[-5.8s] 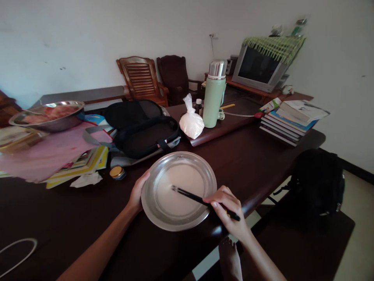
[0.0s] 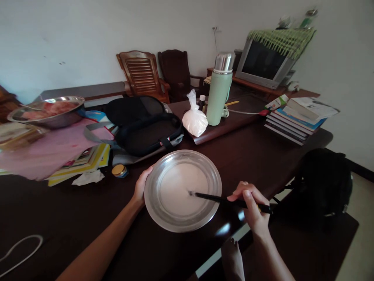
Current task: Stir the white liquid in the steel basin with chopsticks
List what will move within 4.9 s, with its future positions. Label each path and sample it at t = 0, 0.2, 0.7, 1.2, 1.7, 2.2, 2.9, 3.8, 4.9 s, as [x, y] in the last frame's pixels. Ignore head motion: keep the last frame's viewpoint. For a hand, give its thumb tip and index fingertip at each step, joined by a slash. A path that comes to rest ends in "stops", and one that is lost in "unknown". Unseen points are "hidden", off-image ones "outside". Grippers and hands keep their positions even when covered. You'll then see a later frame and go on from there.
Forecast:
pair of black chopsticks: [228, 201] [218, 196] [229, 202] [213, 199] [226, 197] [222, 207] [227, 206] [222, 198] [223, 198]
right hand: [238, 191]/[229, 197] [231, 194]/[222, 199] [239, 193]/[229, 199] [228, 197]/[220, 201] [235, 194]/[226, 198] [236, 197]/[225, 204] [239, 196]/[228, 204] [233, 199]/[224, 202] [234, 196]/[225, 201]

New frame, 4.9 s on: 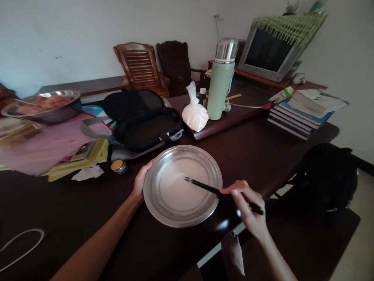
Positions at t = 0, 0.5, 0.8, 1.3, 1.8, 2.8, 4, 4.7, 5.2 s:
pair of black chopsticks: [223, 194] [232, 201] [229, 197] [224, 203] [217, 192] [220, 203] [223, 195] [219, 196] [231, 202]
right hand: [234, 193]/[225, 197] [242, 190]/[231, 196] [237, 191]/[228, 195] [237, 193]/[226, 198] [231, 193]/[222, 196] [235, 194]/[225, 200] [233, 194]/[224, 199] [232, 194]/[223, 198] [239, 193]/[229, 199]

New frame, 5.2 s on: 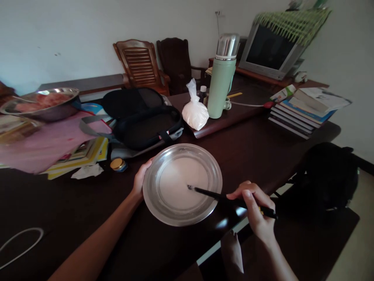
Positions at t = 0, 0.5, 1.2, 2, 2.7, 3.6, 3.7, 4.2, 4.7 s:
pair of black chopsticks: [230, 201] [219, 203] [222, 203] [215, 199] [215, 197] [235, 201] [225, 204] [221, 193] [230, 199]
right hand: [238, 191]/[228, 198] [233, 194]/[223, 201] [235, 194]/[225, 200] [231, 196]/[222, 200] [230, 195]/[221, 199] [241, 191]/[231, 197] [237, 194]/[227, 201] [230, 194]/[222, 197] [235, 192]/[226, 197]

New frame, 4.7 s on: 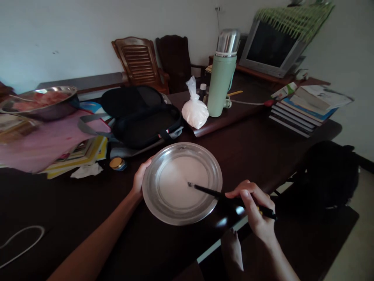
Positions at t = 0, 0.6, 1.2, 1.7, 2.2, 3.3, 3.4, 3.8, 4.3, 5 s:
pair of black chopsticks: [230, 198] [218, 192] [223, 199] [219, 193] [230, 197] [228, 196] [221, 200] [216, 196] [225, 192] [224, 190]

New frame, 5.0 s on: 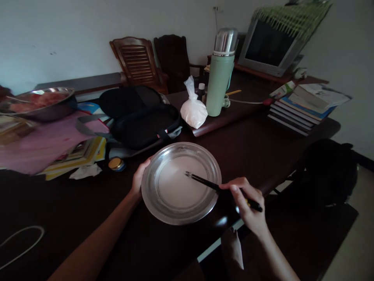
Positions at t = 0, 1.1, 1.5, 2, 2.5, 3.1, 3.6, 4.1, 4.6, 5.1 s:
pair of black chopsticks: [223, 190] [228, 192] [230, 196] [220, 200] [219, 190] [218, 199] [220, 190] [224, 199] [217, 191] [227, 194]

